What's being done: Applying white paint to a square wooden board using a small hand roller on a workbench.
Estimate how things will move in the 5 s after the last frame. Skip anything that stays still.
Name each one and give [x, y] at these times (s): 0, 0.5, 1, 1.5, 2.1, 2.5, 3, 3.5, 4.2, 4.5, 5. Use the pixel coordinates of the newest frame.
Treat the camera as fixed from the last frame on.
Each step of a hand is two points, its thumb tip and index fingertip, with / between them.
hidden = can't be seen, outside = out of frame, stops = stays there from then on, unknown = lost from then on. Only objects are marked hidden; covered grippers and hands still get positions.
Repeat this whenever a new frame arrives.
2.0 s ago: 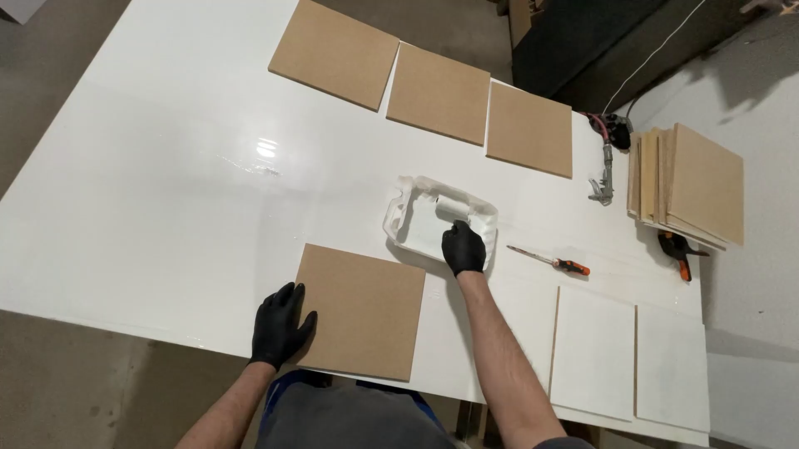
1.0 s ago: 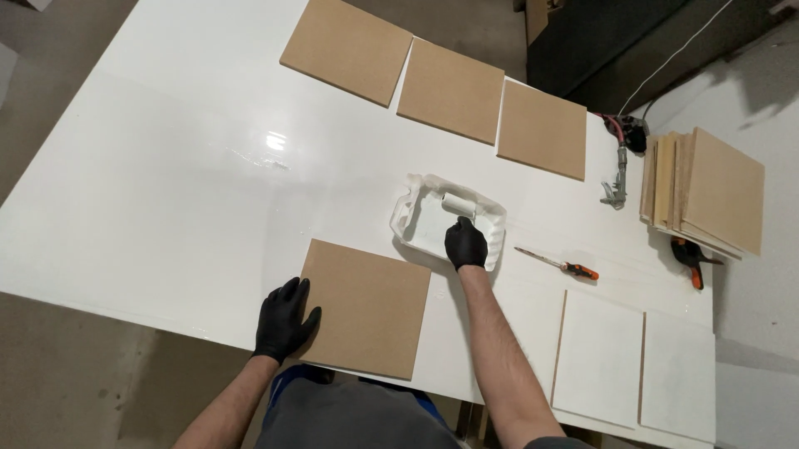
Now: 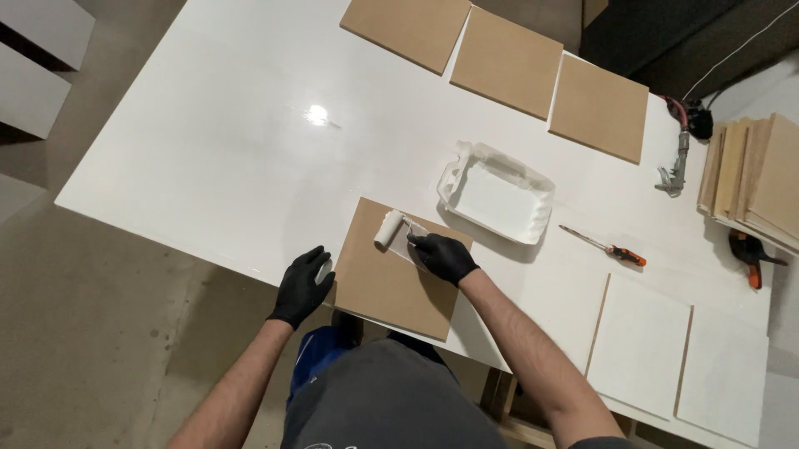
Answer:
small white paint roller: [392, 229] [402, 260] [427, 298] [392, 290] [373, 223] [354, 265] [366, 216] [331, 293] [331, 298] [355, 300] [344, 299]
left hand: [332, 272]/[328, 254] [329, 286]/[327, 258] [328, 285]/[327, 257] [322, 281]/[321, 256] [289, 285]/[285, 261] [281, 282]/[285, 259] [281, 281]/[290, 260] [279, 281]/[289, 261] [278, 280]/[290, 260] [280, 273]/[288, 253] [280, 270]/[290, 257]
right hand: [416, 250]/[413, 241] [433, 275]/[431, 270] [459, 324]/[456, 314] [426, 317]/[421, 307] [375, 258]/[375, 246] [338, 306]/[354, 282] [355, 240]/[369, 228] [288, 340]/[316, 333] [317, 346]/[337, 332] [384, 327]/[382, 311] [378, 314]/[377, 301]

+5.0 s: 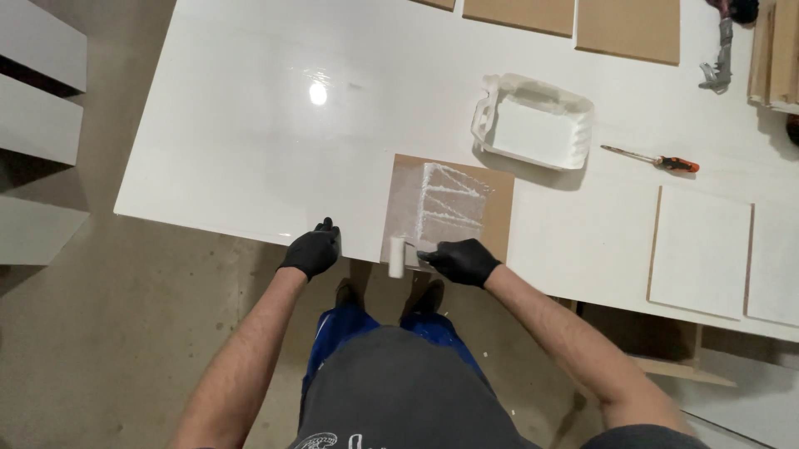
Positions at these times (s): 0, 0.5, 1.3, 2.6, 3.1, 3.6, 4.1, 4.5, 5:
small white paint roller: [399, 257] [430, 258] [510, 265] [491, 206] [473, 189] [457, 176] [441, 166] [425, 192] [410, 197]
left hand: [333, 241]/[338, 227] [332, 241]/[334, 227] [340, 237]/[334, 227] [347, 197]/[345, 188] stops
right hand: [435, 265]/[432, 254] [466, 272]/[463, 261] [539, 286]/[544, 279] [479, 239]/[489, 221] [463, 226]/[473, 207] [446, 215]/[455, 197] [431, 207]/[440, 189] [416, 234]/[425, 213] [398, 237]/[410, 216]

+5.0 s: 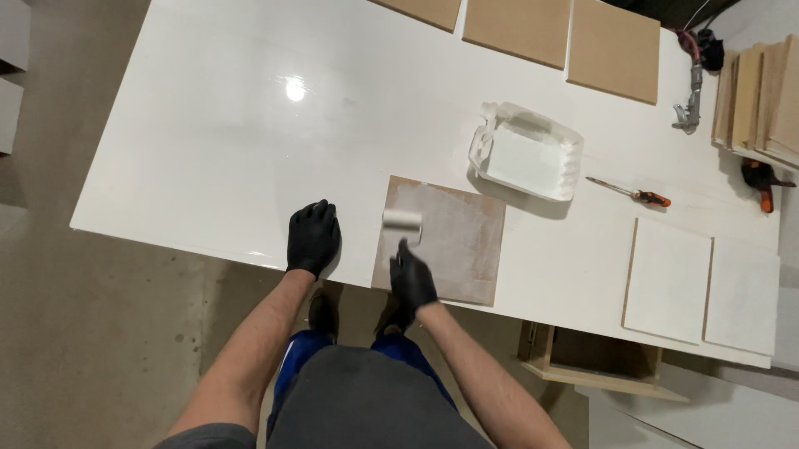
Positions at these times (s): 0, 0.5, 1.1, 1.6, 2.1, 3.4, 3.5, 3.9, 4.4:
small white paint roller: [403, 221] [392, 229] [385, 261] [414, 278] [552, 159] [497, 217] [489, 230] [434, 214] [424, 203]
right hand: [390, 262]/[402, 240] [380, 267]/[391, 247] [382, 313]/[390, 286] [452, 296]/[447, 280] [557, 184]/[556, 176] [535, 237]/[525, 226] [527, 244]/[515, 234] [488, 227]/[475, 218] [467, 229]/[457, 214]

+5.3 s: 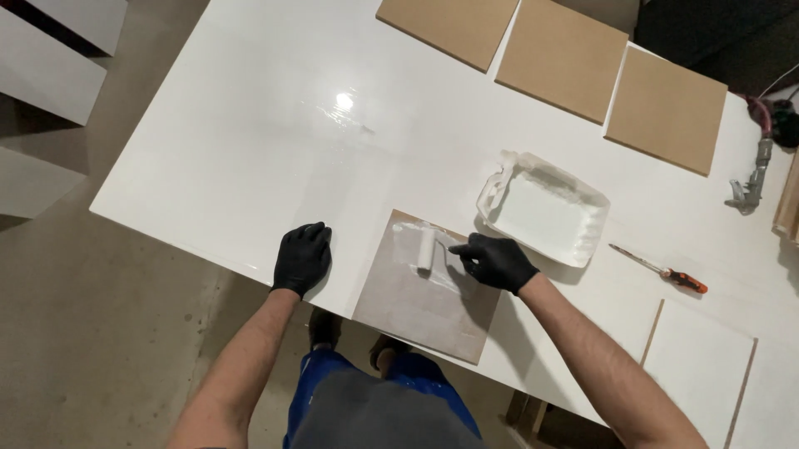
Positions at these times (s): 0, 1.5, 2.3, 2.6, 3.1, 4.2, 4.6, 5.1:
small white paint roller: [428, 249] [456, 251] [460, 254] [503, 266] [509, 263] [517, 276] [496, 306] [497, 269]
right hand: [459, 260]/[451, 254] [491, 246]/[484, 247] [499, 269]/[500, 264] [526, 278]/[518, 265] [524, 273]/[513, 260] [543, 307]/[543, 294] [499, 345]/[505, 325] [491, 307]/[496, 291]

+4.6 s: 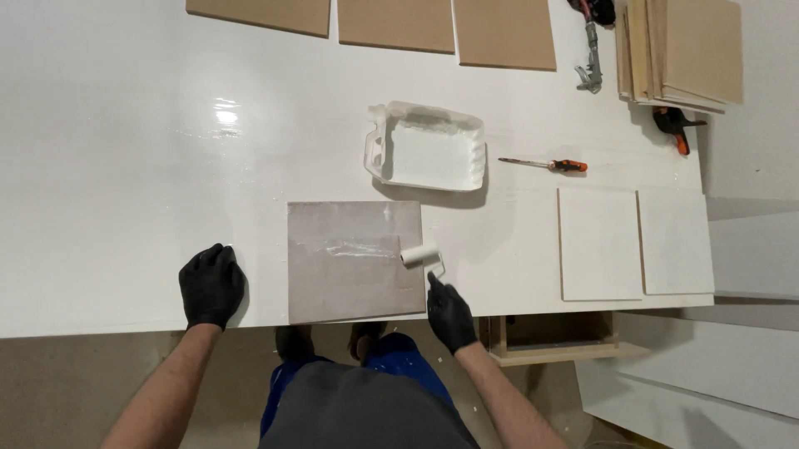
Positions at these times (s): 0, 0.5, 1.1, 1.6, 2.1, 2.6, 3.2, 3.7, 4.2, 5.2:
small white paint roller: [421, 256] [410, 222] [408, 220] [394, 212] [383, 261] [369, 304] [348, 299] [333, 299] [312, 280] [281, 208]
right hand: [435, 289]/[434, 269] [417, 259]/[417, 242] [407, 258]/[411, 241] [394, 250]/[398, 231] [384, 301]/[387, 280] [367, 345]/[371, 321] [344, 343]/[351, 316] [333, 349]/[338, 314] [308, 323]/[320, 298] [272, 255]/[281, 232]

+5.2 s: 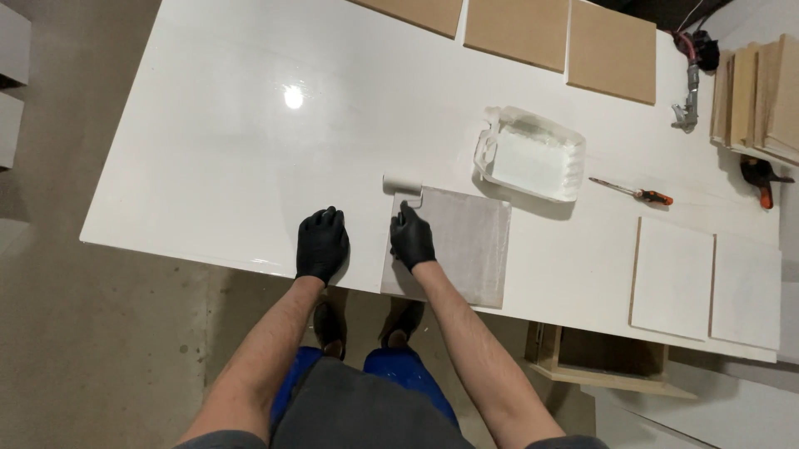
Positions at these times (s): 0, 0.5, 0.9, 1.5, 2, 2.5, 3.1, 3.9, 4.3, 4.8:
small white paint roller: [403, 186] [425, 225] [405, 208] [424, 196] [436, 195] [446, 196] [513, 211] [519, 220] [510, 275] [511, 276]
right hand: [388, 227]/[396, 209] [448, 250]/[447, 243] [439, 208]/[433, 202] [452, 199]/[448, 196] [462, 200]/[456, 197] [477, 202]/[468, 198] [540, 218]/[534, 213] [544, 242]/[539, 231] [511, 304]/[509, 294] [509, 302]/[510, 292]

